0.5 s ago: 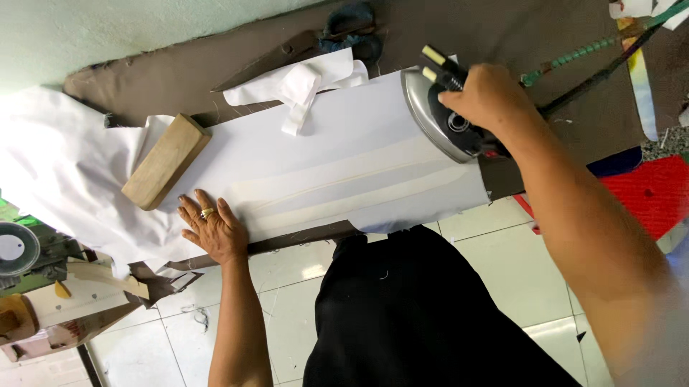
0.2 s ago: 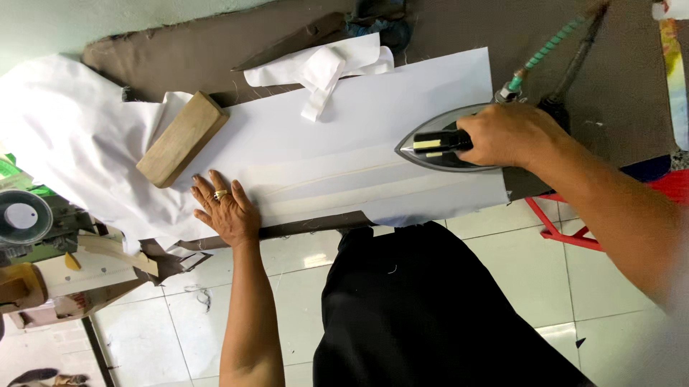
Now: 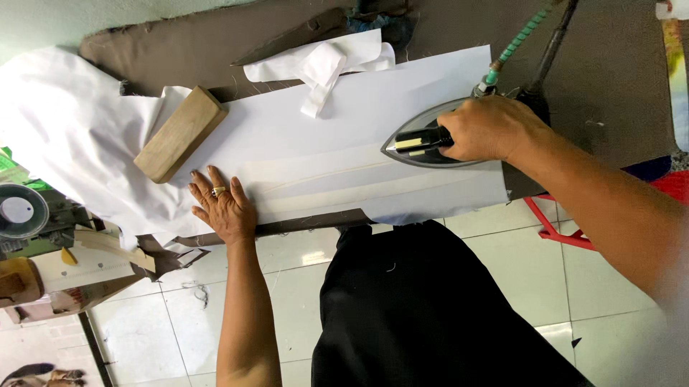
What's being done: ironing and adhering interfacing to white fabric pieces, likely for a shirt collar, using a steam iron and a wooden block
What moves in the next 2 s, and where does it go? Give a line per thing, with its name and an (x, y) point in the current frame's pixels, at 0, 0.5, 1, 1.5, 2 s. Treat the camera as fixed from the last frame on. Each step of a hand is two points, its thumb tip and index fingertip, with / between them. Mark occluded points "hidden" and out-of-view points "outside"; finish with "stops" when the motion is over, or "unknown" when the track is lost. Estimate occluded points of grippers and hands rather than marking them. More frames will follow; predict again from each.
steel steam iron with black handle: (444, 134) (444, 123) (462, 143) (454, 138) (442, 131)
left hand: (234, 179)/(210, 168) (228, 184)/(201, 174) (227, 186)/(201, 177) (227, 186)/(198, 177) (410, 274)/(387, 277)
right hand: (441, 142)/(466, 133) (435, 129)/(467, 122) (469, 158)/(484, 146) (464, 154)/(482, 138) (445, 137)/(469, 130)

